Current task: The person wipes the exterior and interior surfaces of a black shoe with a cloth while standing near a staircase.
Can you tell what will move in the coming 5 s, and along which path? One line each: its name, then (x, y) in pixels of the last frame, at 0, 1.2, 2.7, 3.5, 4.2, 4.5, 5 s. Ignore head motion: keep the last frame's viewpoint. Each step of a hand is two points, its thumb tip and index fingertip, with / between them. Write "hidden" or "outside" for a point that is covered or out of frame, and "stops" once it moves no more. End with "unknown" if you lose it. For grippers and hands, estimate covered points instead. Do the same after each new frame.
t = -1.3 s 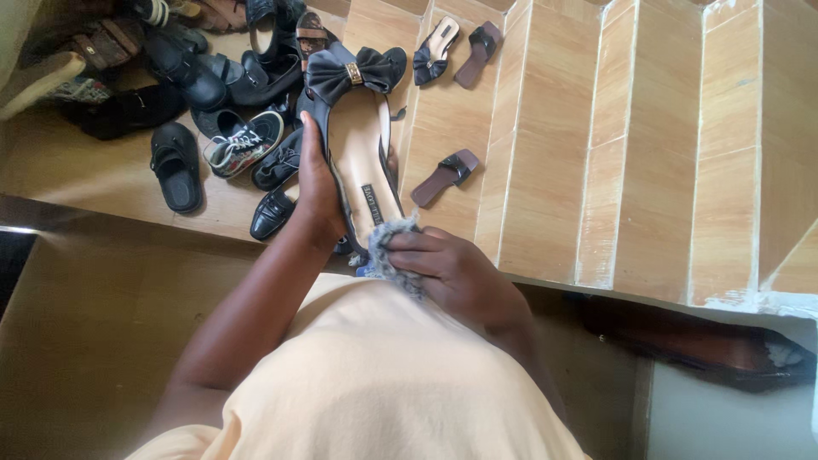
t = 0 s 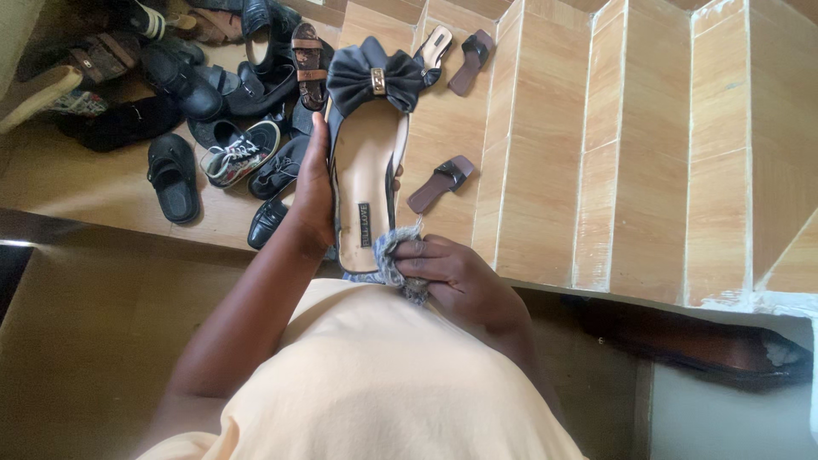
black shoe with bow and gold buckle: (367, 160) (386, 166) (325, 135) (377, 132) (432, 187) (426, 176) (447, 173)
frayed blue-grey cloth: (396, 258) (381, 261) (378, 254) (386, 255) (468, 191) (461, 194) (448, 205)
left hand: (315, 115)/(389, 139) (335, 123)/(401, 148) (259, 137)/(332, 111) (350, 163)/(392, 157) (410, 246)/(414, 166) (405, 241)/(407, 160) (412, 250)/(419, 169)
right hand: (416, 281)/(393, 263) (404, 289)/(381, 276) (400, 280)/(377, 257) (408, 263)/(396, 238) (485, 154)/(493, 130) (455, 193)/(460, 179) (427, 219)/(432, 210)

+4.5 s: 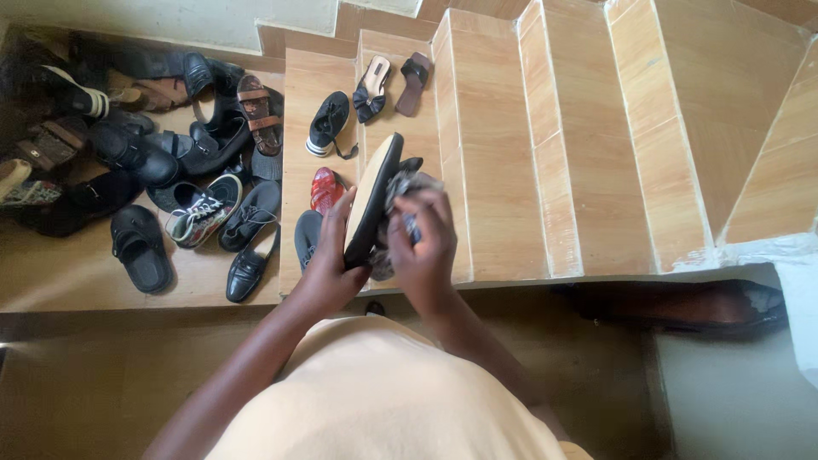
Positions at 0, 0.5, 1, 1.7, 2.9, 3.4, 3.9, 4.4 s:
black shoe with bow and gold buckle: (373, 202) (393, 195) (355, 220) (362, 235) (363, 165) (302, 163) (318, 198) (325, 201)
frayed blue-grey cloth: (403, 215) (394, 227) (441, 225) (409, 213) (406, 255) (400, 257) (399, 218) (383, 224)
left hand: (366, 268)/(351, 191) (374, 275)/(364, 197) (339, 233)/(343, 214) (362, 218)/(372, 213) (379, 214)/(377, 195) (358, 221)/(335, 191) (343, 258)/(331, 220) (344, 267)/(338, 233)
right hand: (397, 215)/(398, 200) (375, 245)/(377, 235) (497, 158)/(503, 158) (421, 237)/(431, 173) (384, 258)/(430, 207) (396, 241)/(410, 233) (411, 217)/(413, 214) (377, 241)/(369, 232)

